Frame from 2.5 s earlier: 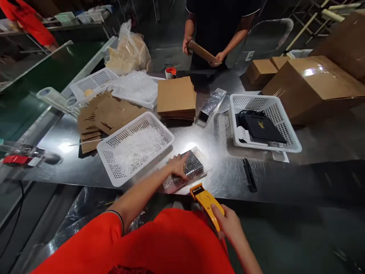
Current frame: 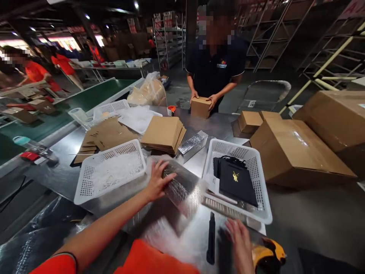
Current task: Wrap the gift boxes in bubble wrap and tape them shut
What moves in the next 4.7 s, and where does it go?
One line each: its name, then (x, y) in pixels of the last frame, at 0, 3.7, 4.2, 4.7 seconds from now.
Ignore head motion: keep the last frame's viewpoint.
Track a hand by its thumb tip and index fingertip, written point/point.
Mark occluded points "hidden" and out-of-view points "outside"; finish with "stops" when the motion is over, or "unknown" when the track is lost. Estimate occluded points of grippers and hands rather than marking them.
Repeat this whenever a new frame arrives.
bubble-wrapped black gift box: (178, 185) (194, 136) stops
long bubble wrap strip from roll: (37, 247) (55, 246) (64, 246) (72, 246)
left hand: (168, 185)/(174, 175) (188, 238)/(187, 213) unknown

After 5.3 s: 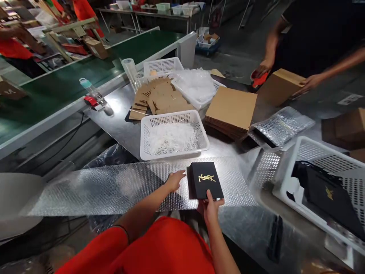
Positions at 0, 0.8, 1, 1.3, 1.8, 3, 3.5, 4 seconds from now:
black gift box with gold logo: (206, 180) (207, 182) (208, 183) (206, 182) (203, 183) (232, 184) (226, 182) (222, 182)
black utility knife: (275, 239) (275, 239) (275, 239) (275, 239) (275, 239) (288, 241) (242, 207) (207, 181)
left hand: (178, 188)/(187, 176) (196, 182)/(190, 175) (200, 182)/(193, 179) (201, 182)/(195, 180) (195, 183)/(192, 177) (215, 183)/(222, 182) (206, 184)/(216, 178) (180, 185)/(183, 170)
right hand: (208, 190)/(218, 194) (240, 184)/(246, 182) (242, 182)/(245, 183) (214, 187)/(215, 188) (195, 198)/(199, 187) (277, 241)/(286, 246) unknown

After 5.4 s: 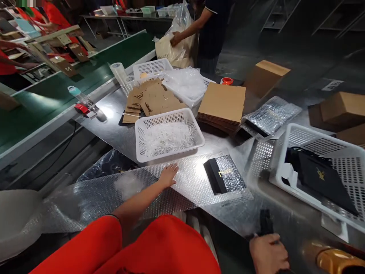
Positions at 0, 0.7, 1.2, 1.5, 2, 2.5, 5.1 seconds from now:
yellow tape dispenser: (339, 262) (339, 262) hidden hidden hidden hidden (225, 196)
black gift box with gold logo: (223, 175) (223, 175) (223, 175) (223, 175) (222, 175) (231, 172) (219, 175)
black utility knife: (266, 226) (311, 236) stops
long bubble wrap strip from roll: (117, 196) (108, 194) (104, 196) stops
cut piece of bubble wrap: hidden (199, 177) (207, 180) (211, 180) (216, 180) (225, 173) (218, 175)
left hand: (174, 183)/(180, 169) (149, 180)/(151, 170) (196, 180)/(194, 185) (196, 178)/(193, 184) (206, 173)/(209, 176) (218, 168)/(222, 171) (214, 188)/(214, 159)
right hand: (259, 232)/(272, 231) (199, 202)/(196, 200) (215, 203)/(212, 200) (230, 172)/(222, 166) (217, 180)/(210, 171) (221, 190)/(215, 176) (235, 214)/(227, 220)

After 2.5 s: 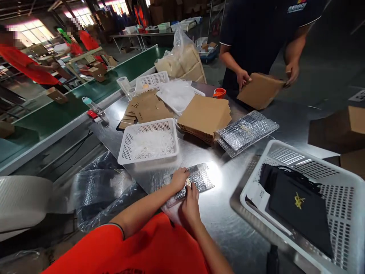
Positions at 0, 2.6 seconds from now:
black gift box with gold logo: (191, 181) (181, 183)
left hand: (187, 177)/(188, 180) (181, 196)/(185, 168)
right hand: (187, 199)/(184, 184) (179, 220)/(178, 227)

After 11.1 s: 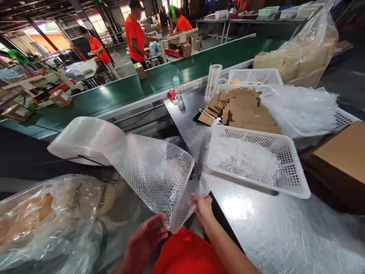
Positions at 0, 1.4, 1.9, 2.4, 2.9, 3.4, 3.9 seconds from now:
black gift box with gold logo: hidden outside outside outside (286, 253) (285, 253) (282, 254)
long bubble wrap strip from roll: (157, 171) (194, 198) (193, 194) (186, 191) (182, 188) (183, 187) (185, 189)
left hand: (150, 226)/(159, 221) (247, 259)/(255, 233) (243, 256)/(255, 234) (236, 230)/(249, 224) (237, 228)/(254, 231) (238, 230)/(253, 231) (259, 227)/(258, 215)
right hand: (194, 193)/(200, 190) outside unknown

